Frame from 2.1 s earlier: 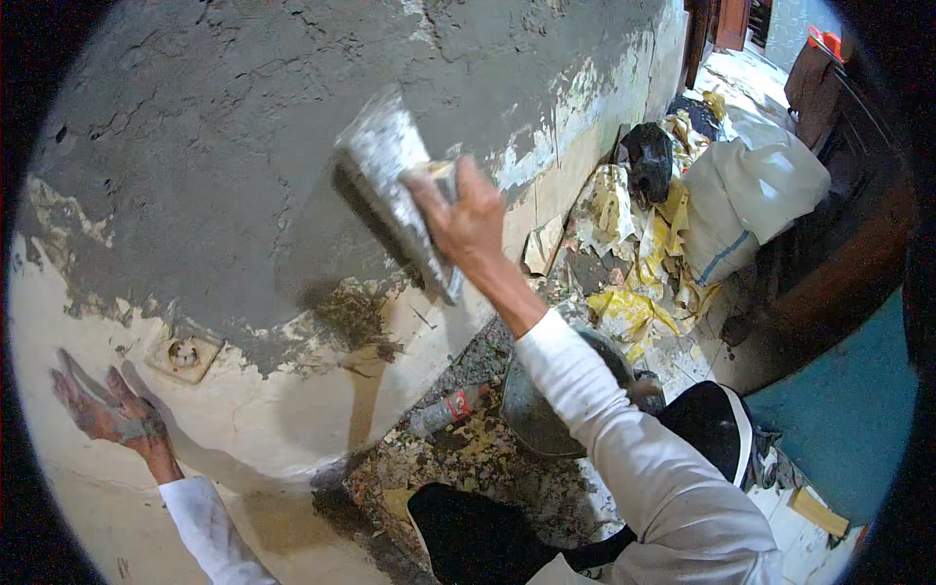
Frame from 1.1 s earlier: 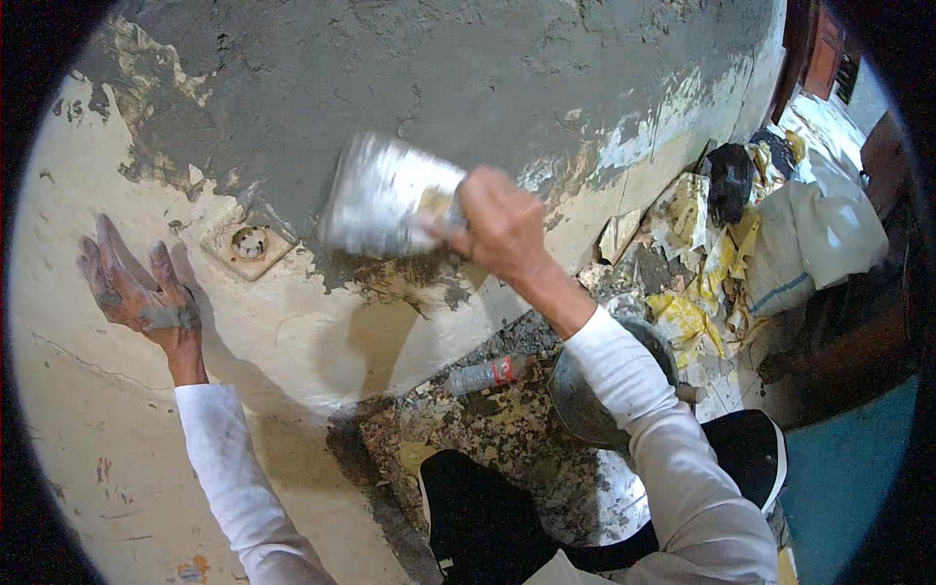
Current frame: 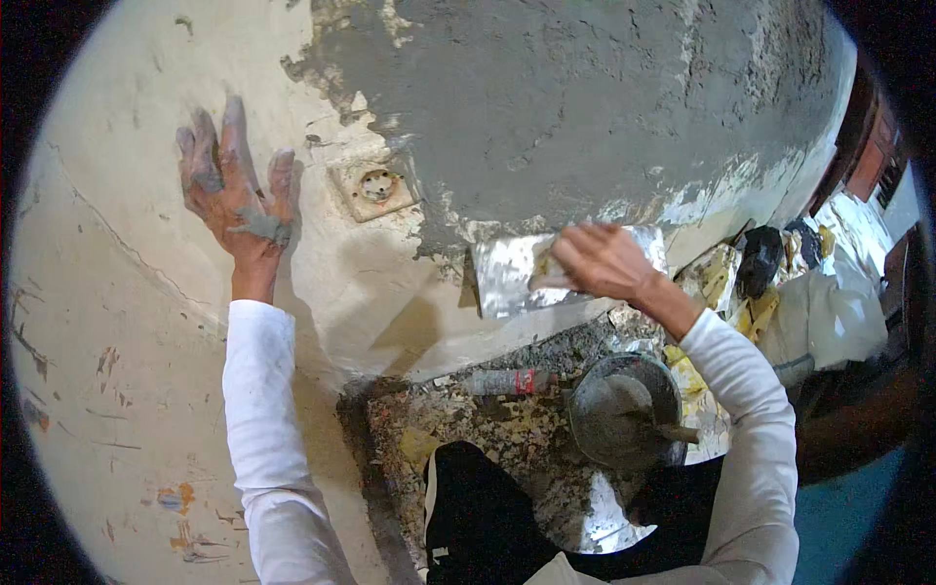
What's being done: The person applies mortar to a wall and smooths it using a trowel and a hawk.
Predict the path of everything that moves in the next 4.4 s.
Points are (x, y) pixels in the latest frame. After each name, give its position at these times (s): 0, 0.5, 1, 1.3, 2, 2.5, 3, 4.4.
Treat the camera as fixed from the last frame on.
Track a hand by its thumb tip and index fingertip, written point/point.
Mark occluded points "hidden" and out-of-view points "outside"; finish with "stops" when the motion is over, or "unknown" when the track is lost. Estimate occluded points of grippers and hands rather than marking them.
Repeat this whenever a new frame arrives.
rectangular plastering float (hawk): (567, 271) (606, 259) (653, 248) outside (542, 91) (566, 294) (716, 198) (676, 292)
left hand: (287, 144)/(237, 99) (430, 204)/(385, 142) (423, 299)/(406, 267) (237, 134)/(179, 117) (237, 129)/(180, 108) (229, 137)/(181, 107) (184, 150)/(150, 128) (602, 407)/(579, 355)
right hand: (540, 282)/(561, 254) (599, 265)/(644, 246) (649, 248)/(692, 231) outside (522, 97)/(553, 75) (559, 295)/(577, 278) (746, 168)/(740, 190) (711, 256)/(685, 266)

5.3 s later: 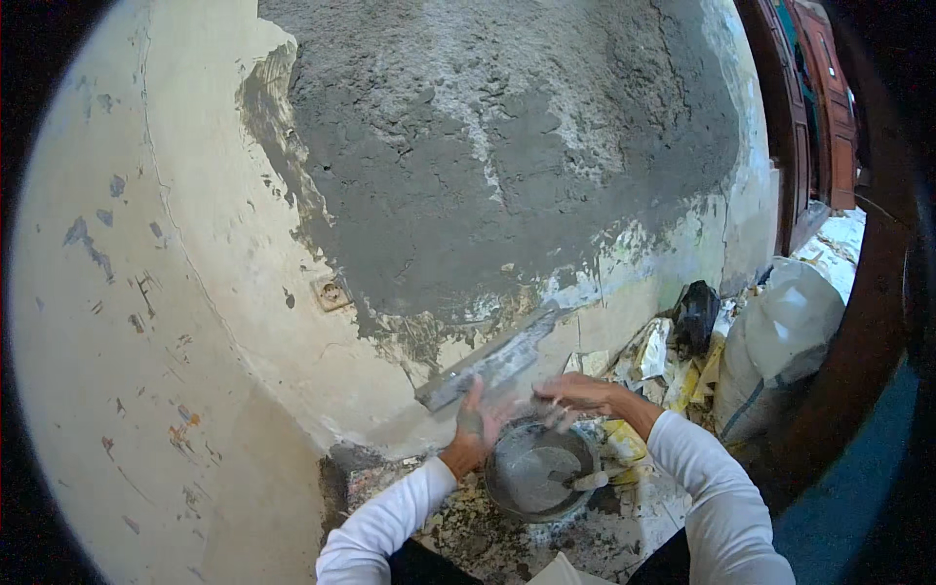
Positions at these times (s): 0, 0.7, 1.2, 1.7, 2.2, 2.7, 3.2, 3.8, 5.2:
rectangular plastering float (hawk): (493, 363) (493, 415) (486, 401) (465, 462) (472, 496) (482, 496) (485, 497) (491, 489) (508, 489)
wooden-handled mortar trowel: (570, 483) (575, 471) (556, 459) (554, 461) (549, 440) (552, 470) (547, 479) (528, 454) (580, 491)
left hand: (475, 378)/(498, 378) (482, 423)/(476, 418) (466, 389)/(471, 384) (456, 446)/(470, 438) (455, 499)/(471, 495) (460, 504)/(477, 501) (461, 503)/(478, 500) (465, 495)/(485, 492) (477, 489)/(501, 484)
right hand: (540, 388)/(535, 397) (587, 475)/(591, 462) (569, 467)/(567, 463) (578, 445)/(584, 445) (591, 438)/(587, 430) (584, 478)/(589, 469) (584, 487)/(588, 474) (573, 456)/(564, 446) (600, 505)/(600, 487)

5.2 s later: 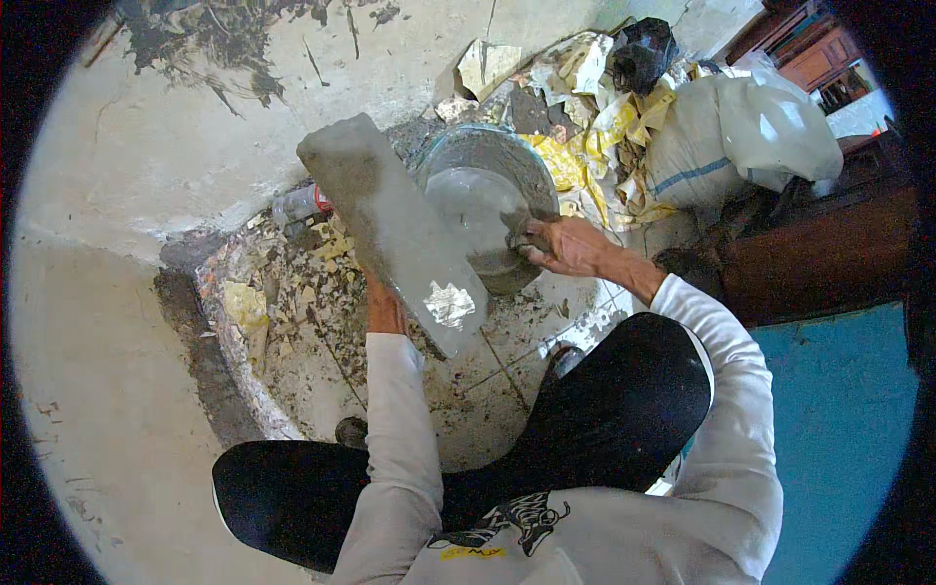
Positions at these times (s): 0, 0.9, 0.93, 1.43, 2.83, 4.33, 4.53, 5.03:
rectangular plastering float (hawk): (392, 231) (344, 255) (338, 251) (385, 229) (410, 228) outside outside outside
wooden-handled mortar trowel: (516, 238) (467, 233) (470, 231) (500, 171) (513, 193) (490, 178) stops
left hand: (352, 240)/(381, 225) (318, 280)/(335, 264) (319, 279)/(335, 263) (353, 218)/(373, 209) (367, 213)/(381, 198) outside outside outside
right hand: (530, 255)/(524, 227) (512, 247)/(515, 235) (515, 245)/(518, 233) (562, 196)/(575, 194) (563, 259)/(568, 223) outside outside outside

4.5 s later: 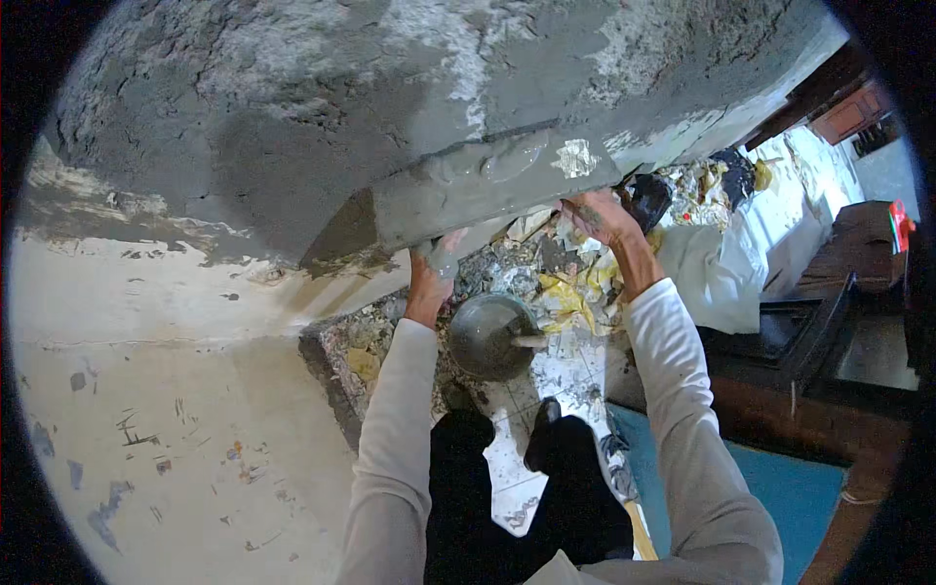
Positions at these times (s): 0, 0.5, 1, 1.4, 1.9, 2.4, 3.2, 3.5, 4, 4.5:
rectangular plastering float (hawk): (494, 183) (500, 171) (496, 147) (499, 138) (492, 103) outside (580, 264) (606, 227) (625, 136) (435, 109)
left hand: (457, 240)/(447, 220) (457, 211)/(461, 199) (468, 199)/(441, 202) (473, 182)/(430, 193) (471, 137)/(436, 143) (444, 30)/(432, 51) (543, 357)/(537, 331) (451, 368)/(436, 326) (203, 248)/(172, 247) (207, 283)/(169, 254)
right hand: (563, 189)/(557, 188) (561, 168)/(558, 166) (557, 142)/(547, 146) (567, 119)/(551, 130) (568, 78)/(558, 98) outside/(566, 13) (622, 262)/(587, 240) (636, 223)/(612, 202) (612, 134)/(640, 112) (447, 109)/(492, 89)

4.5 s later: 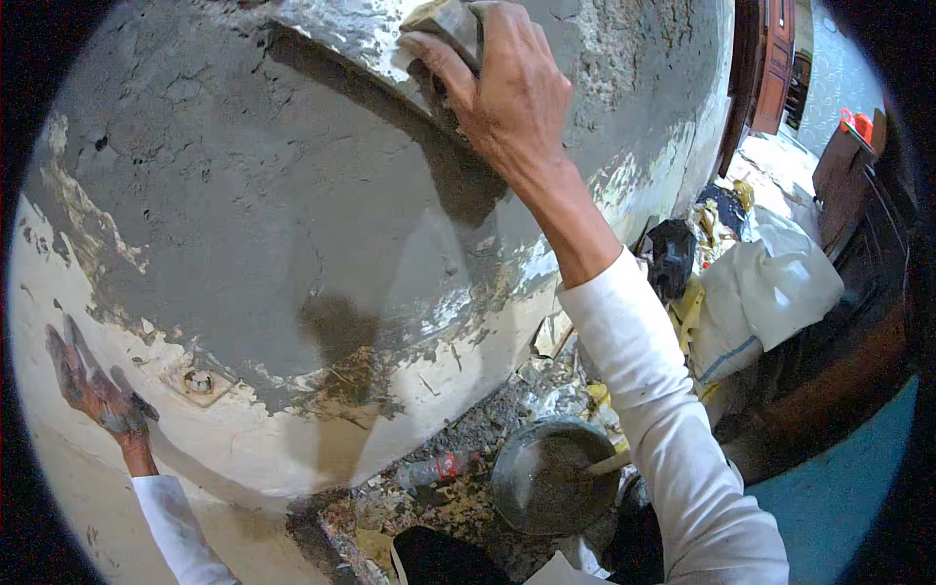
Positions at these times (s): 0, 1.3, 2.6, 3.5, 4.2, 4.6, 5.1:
rectangular plastering float (hawk): (402, 51) (438, 255) (562, 176) (373, 311) (519, 75) (287, 168) (453, 360)
left hand: (96, 370)/(68, 315) (94, 366)/(65, 314) (105, 358)/(66, 317) (103, 368)/(64, 322) (110, 366)/(70, 321) (114, 360)/(72, 317) (107, 355)/(71, 316)
right hand: (419, 33)/(472, 16) (436, 279)/(478, 250) (582, 145)/(590, 149) (365, 320)/(398, 288) (524, 27)/(561, 49) (288, 168)/(354, 141) (449, 360)/(445, 354)

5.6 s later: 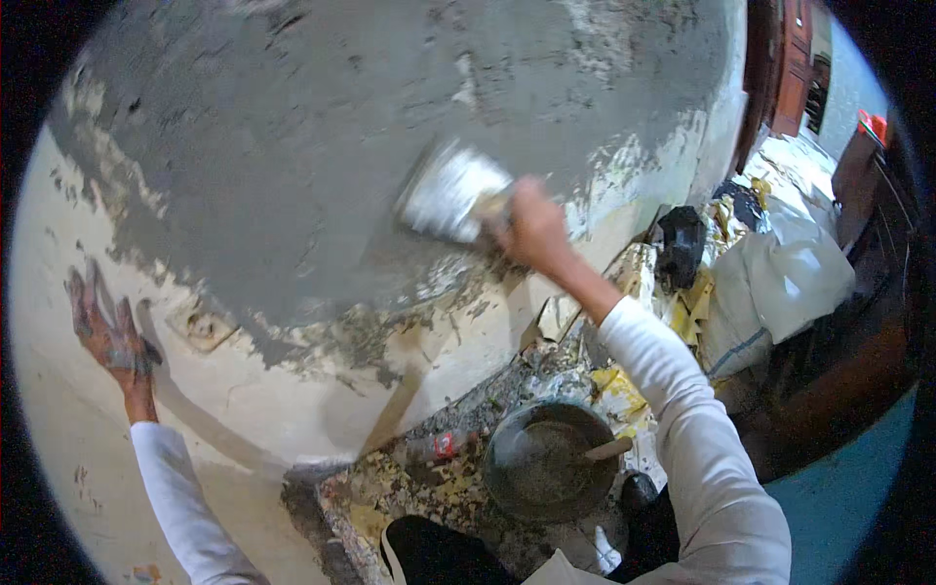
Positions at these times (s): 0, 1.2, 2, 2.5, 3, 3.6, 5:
rectangular plastering float (hawk): (471, 200) (415, 314) (376, 347) (301, 454) (397, 511) (407, 505) (457, 487)
left hand: (117, 291)/(90, 262) (478, 460)/(462, 427) (377, 408)/(369, 375) (273, 471)/(275, 443) (372, 511)/(390, 501) (380, 505)/(405, 494) (429, 477)/(451, 463)
right hand: (486, 214)/(512, 205) (405, 288)/(425, 276) (425, 316)/(415, 302) (582, 449)/(572, 420) (600, 456)/(594, 441) (603, 437)/(589, 427) (610, 475)/(600, 455)

